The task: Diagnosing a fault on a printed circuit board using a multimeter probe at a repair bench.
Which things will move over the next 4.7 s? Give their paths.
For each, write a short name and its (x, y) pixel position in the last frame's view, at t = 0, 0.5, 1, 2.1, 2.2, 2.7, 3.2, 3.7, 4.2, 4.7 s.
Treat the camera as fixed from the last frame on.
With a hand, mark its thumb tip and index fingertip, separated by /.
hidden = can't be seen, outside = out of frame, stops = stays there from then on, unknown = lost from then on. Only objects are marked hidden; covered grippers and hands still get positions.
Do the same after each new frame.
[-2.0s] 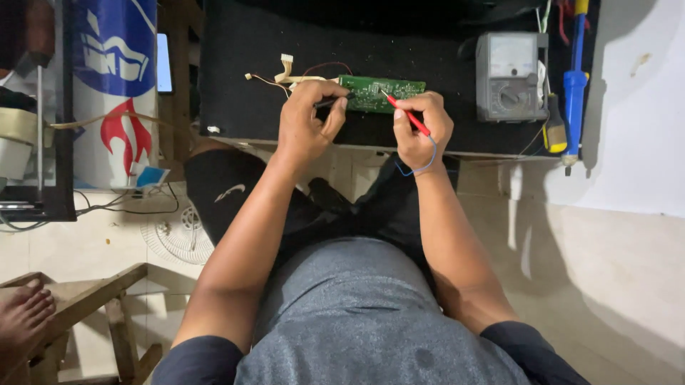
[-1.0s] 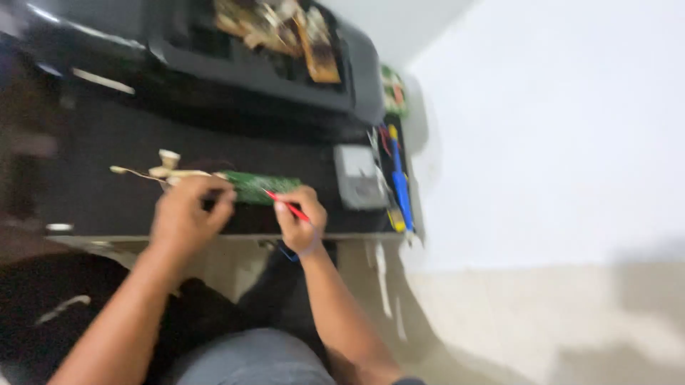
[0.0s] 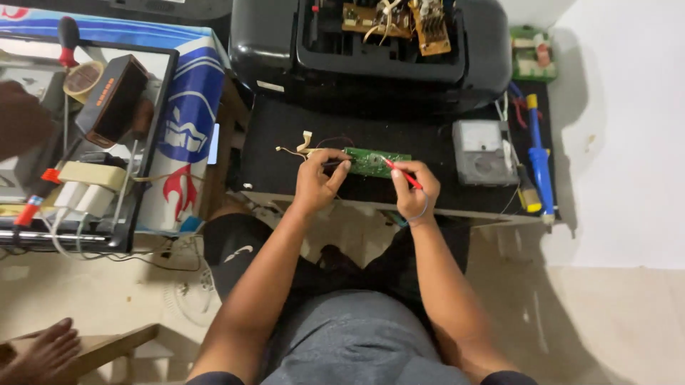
red multimeter probe: (404, 173) (408, 166) (405, 153) (414, 152) (414, 155) (413, 155) (418, 156) (411, 158) (404, 151) (401, 152)
left hand: (350, 165)/(349, 157) (348, 162)/(347, 159) (351, 157)/(350, 151) (332, 145)/(339, 138) (336, 145)/(343, 138) (334, 144)/(341, 138) (344, 149)/(348, 142) stops
right hand: (395, 169)/(397, 166) (399, 163)/(397, 157) (399, 154)/(391, 145) (401, 155)/(407, 138) (404, 157)/(408, 141) (407, 159)/(406, 142) (402, 158)/(411, 143) (405, 157)/(402, 144) (385, 154)/(396, 137) (382, 160)/(393, 139)

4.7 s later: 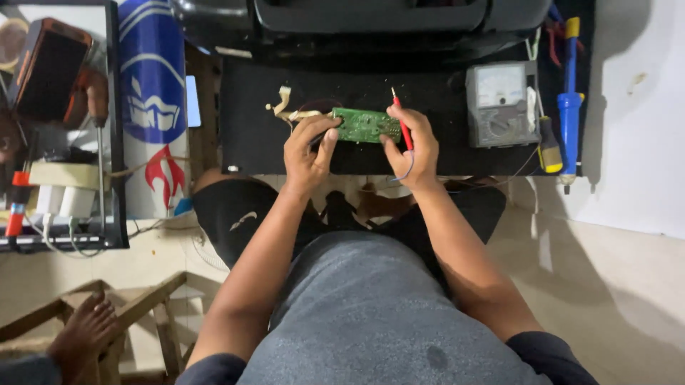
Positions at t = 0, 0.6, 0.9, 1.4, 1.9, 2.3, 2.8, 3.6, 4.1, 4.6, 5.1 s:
red multimeter probe: (402, 122) (405, 138) (408, 146) stops
black multimeter probe: hidden (326, 132) (330, 136) (341, 143) stops
left hand: (335, 130)/(340, 123) (337, 130)/(341, 121) (341, 135)/(342, 127) (356, 145)/(357, 136) stops
right hand: (380, 131)/(392, 108) (397, 136)/(392, 128) (393, 139)/(392, 138) (389, 139)/(389, 140) (390, 138)/(389, 139) (390, 138)/(388, 140) (391, 138)/(389, 138) (389, 138)/(388, 137) (393, 139)/(394, 138) (392, 143)/(392, 145) (392, 142)/(392, 144)

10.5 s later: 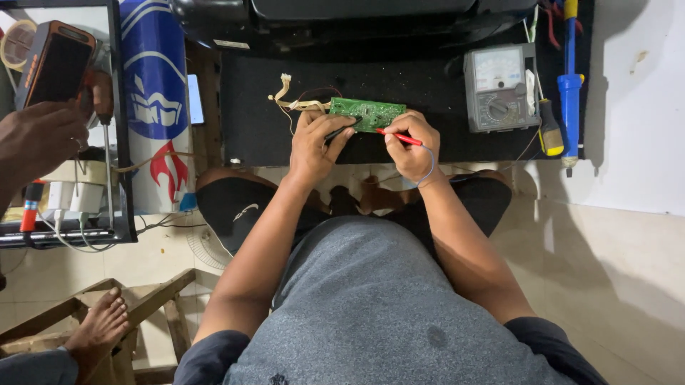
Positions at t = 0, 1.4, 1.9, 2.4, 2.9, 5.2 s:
black multimeter probe: (340, 129) (331, 127) (329, 125) (324, 128) (319, 131) (315, 128)
left hand: (352, 130)/(353, 120) (341, 127)/(342, 119) (341, 124)/(341, 118) (338, 125)/(340, 120) (337, 125)/(338, 119) (327, 125)/(333, 116)

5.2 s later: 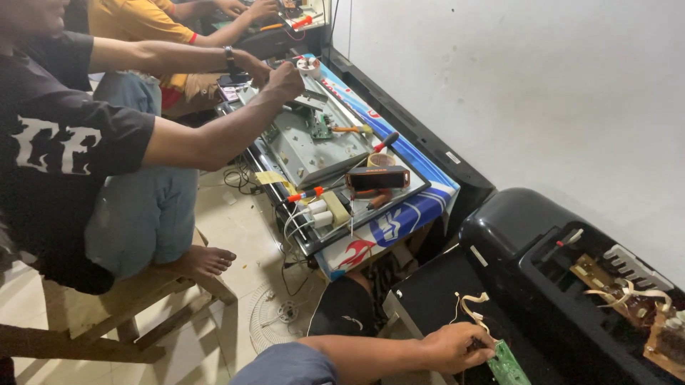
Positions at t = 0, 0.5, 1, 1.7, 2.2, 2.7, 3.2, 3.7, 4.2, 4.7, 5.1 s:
black multimeter probe: (477, 343) (476, 345) (478, 347) (478, 339) (482, 335) (482, 331) (480, 332) (477, 331) (475, 330) (478, 329) (481, 330)
left hand: (492, 352)/(496, 352) (491, 354)/(493, 351) (491, 358)/(494, 355) (494, 349)/(496, 348) (491, 336)/(492, 335) (488, 332)/(489, 332) (488, 334)/(489, 331) (483, 331)/(482, 331) (482, 329)/(481, 330) (484, 331)/(483, 330) (489, 335)/(489, 332)

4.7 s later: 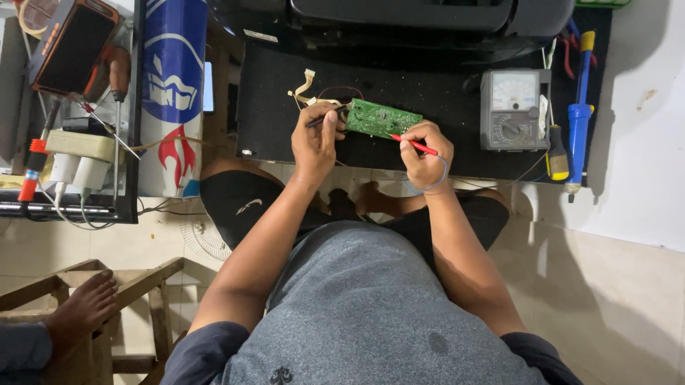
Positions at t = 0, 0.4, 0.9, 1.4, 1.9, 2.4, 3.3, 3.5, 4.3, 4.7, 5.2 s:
red multimeter probe: (414, 144) (414, 144) (414, 144) (415, 144) (415, 145) (416, 145) (414, 135) (413, 136) (414, 137) (405, 141) (403, 136)
right hand: (404, 139)/(405, 140) (404, 140)/(405, 140) (404, 139)/(404, 139) (403, 139)/(405, 140) (402, 140)/(404, 140) (404, 139)/(405, 140) (403, 130)/(403, 127) (403, 130)/(402, 128) (403, 134)/(406, 130) (395, 139)/(394, 133) (396, 134)/(394, 129)

